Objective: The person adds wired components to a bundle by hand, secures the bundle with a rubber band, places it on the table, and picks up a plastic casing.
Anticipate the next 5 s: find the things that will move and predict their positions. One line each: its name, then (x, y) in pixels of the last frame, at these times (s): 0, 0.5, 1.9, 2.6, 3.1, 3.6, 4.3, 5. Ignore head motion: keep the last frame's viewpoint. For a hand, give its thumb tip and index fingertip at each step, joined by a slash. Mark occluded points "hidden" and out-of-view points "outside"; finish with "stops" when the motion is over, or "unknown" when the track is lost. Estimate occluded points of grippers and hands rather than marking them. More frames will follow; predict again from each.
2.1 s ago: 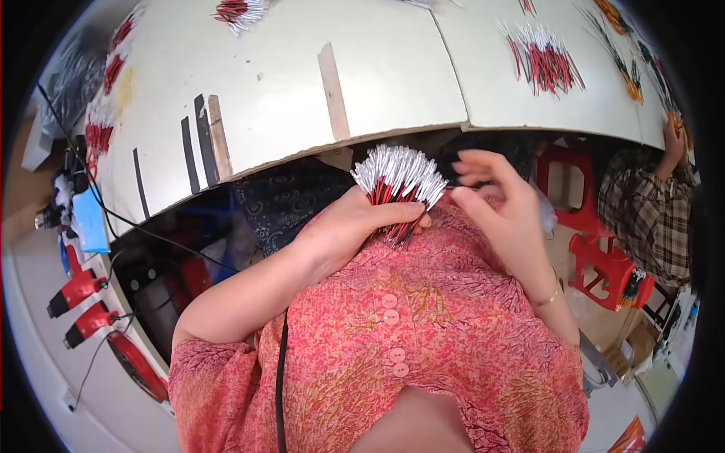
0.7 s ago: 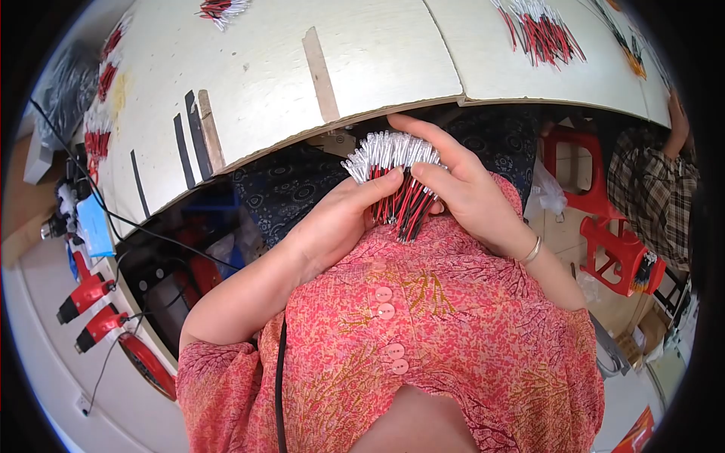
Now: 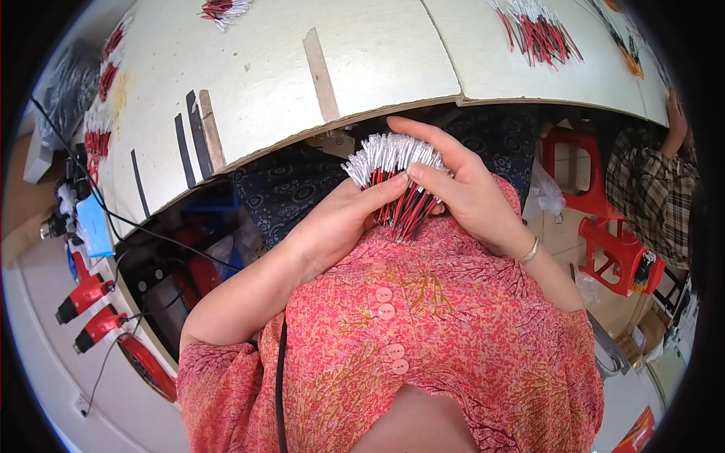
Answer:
left hand: (402, 171)/(416, 171) (407, 175)/(417, 170) (401, 173)/(415, 168) (425, 199)/(427, 174) (426, 205)/(429, 194) (429, 205)/(433, 195) stops
right hand: (416, 171)/(395, 129) (415, 167)/(395, 132) (415, 164)/(393, 126) (403, 168)/(385, 125) (412, 177)/(411, 123) (419, 172)/(429, 147) (423, 170)/(432, 154) (449, 147)/(445, 115)

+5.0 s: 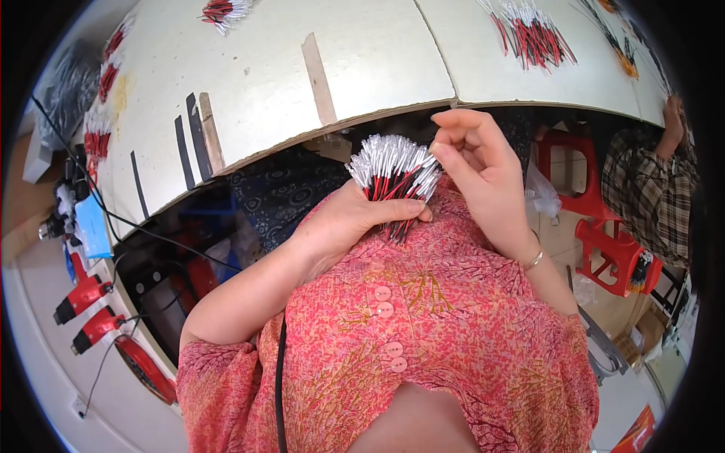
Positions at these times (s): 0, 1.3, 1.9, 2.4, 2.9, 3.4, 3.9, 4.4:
red and black wire with white tip: hidden hidden (410, 168) (499, 137) hidden hidden hidden hidden
right hand: (442, 149)/(438, 118) (433, 174)/(423, 161) (429, 164)/(423, 152) (539, 94)/(526, 80) (528, 1)/outside (415, 159)/(420, 151) (418, 161)/(426, 153) (414, 169)/(419, 157)

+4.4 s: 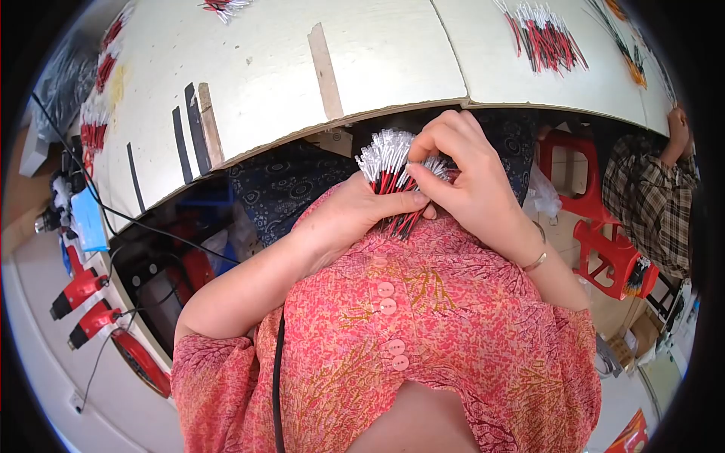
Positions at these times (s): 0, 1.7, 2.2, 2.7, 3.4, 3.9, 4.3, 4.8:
left hand: (427, 195)/(431, 192) (427, 195)/(429, 192) (429, 202)/(431, 190) (420, 186)/(429, 179) (419, 186)/(429, 183) (420, 190)/(428, 182) (424, 192)/(432, 184) (421, 189)/(425, 176)
right hand: (421, 168)/(427, 156) (554, 30)/(553, 15) (402, 169)/(401, 127) (413, 167)/(389, 132) (414, 168)/(390, 124) (409, 164)/(388, 126) (417, 162)/(390, 120) (394, 164)/(380, 128)

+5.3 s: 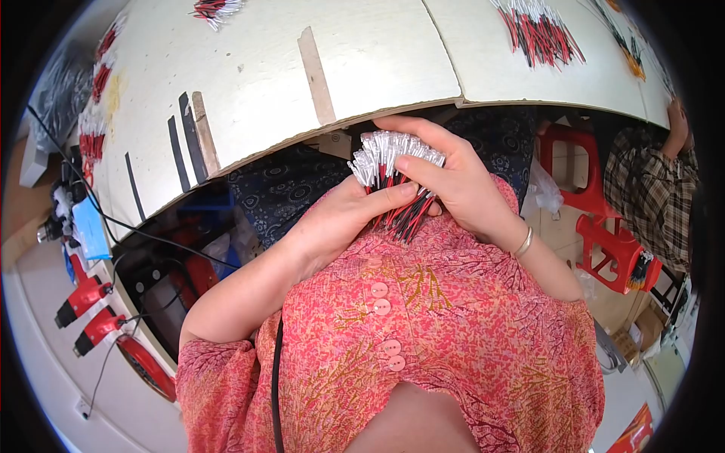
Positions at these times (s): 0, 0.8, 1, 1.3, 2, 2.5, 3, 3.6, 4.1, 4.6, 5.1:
red and black wire with white tip: hidden hidden hidden hidden (443, 151) (560, 27) (577, 31) hidden hidden hidden hidden
left hand: (414, 185)/(420, 173) (425, 207)/(423, 182) (425, 211)/(424, 192) (424, 209)/(425, 198) (428, 207)/(427, 197) (423, 208)/(425, 197) (423, 198)/(424, 190) (410, 196)/(419, 177) (395, 175)/(418, 182) (396, 185)/(409, 190) (393, 177)/(412, 178)
right hand: (400, 163)/(381, 131) (396, 164)/(377, 132) (399, 166)/(382, 130) (420, 157)/(408, 130) (476, 136)/(477, 120) outside (497, 133)/(498, 111) (400, 181)/(381, 149) (409, 170)/(382, 132) (388, 154)/(375, 133) (405, 154)/(380, 129)

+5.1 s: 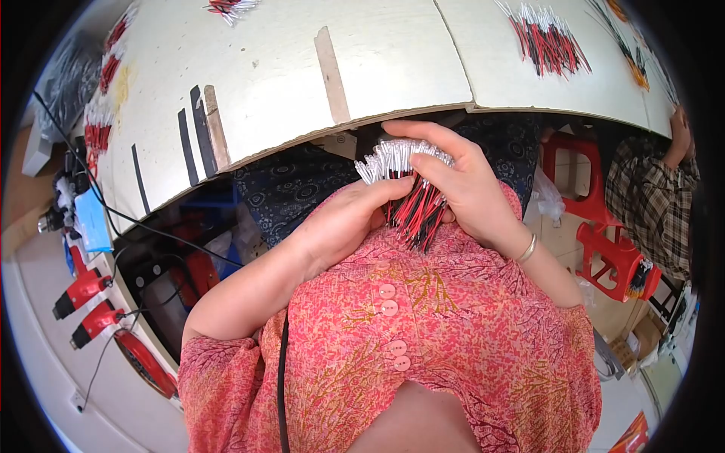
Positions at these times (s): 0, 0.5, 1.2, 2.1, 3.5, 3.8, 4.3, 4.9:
left hand: (403, 178)/(420, 179) (407, 179)/(422, 182) (408, 181)/(421, 181) (405, 185)/(418, 195) (404, 184)/(420, 184) (401, 182)/(419, 182) (402, 182)/(414, 183) (435, 197)/(436, 181)
right hand: (416, 156)/(392, 130) (413, 156)/(390, 135) (406, 159)/(388, 134) (402, 165)/(386, 135) (411, 167)/(388, 137) (414, 165)/(390, 133) (397, 171)/(384, 138) (405, 154)/(391, 136)

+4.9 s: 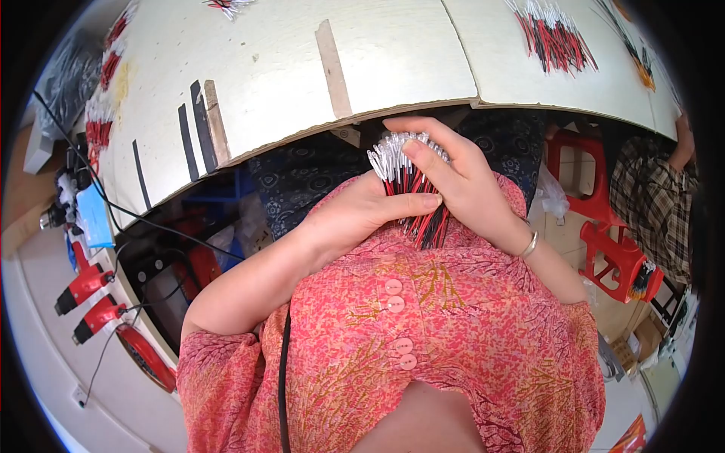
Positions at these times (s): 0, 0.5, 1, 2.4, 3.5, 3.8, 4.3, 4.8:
red and black wire with white tip: hidden hidden hidden (419, 173) (430, 167) (511, 122) hidden hidden
left hand: (438, 193)/(439, 176) (436, 201)/(441, 181) (432, 205)/(436, 184) (434, 207)/(443, 189) (437, 206)/(448, 189) (435, 209)/(443, 197) (434, 219)/(447, 205) (435, 218)/(445, 193)
right hand: (407, 149)/(392, 131) (411, 156)/(407, 133) (411, 161)/(414, 140) (427, 157)/(430, 137) (457, 138)/(450, 108) (555, 82)/(551, 46) outside (428, 180)/(424, 121)

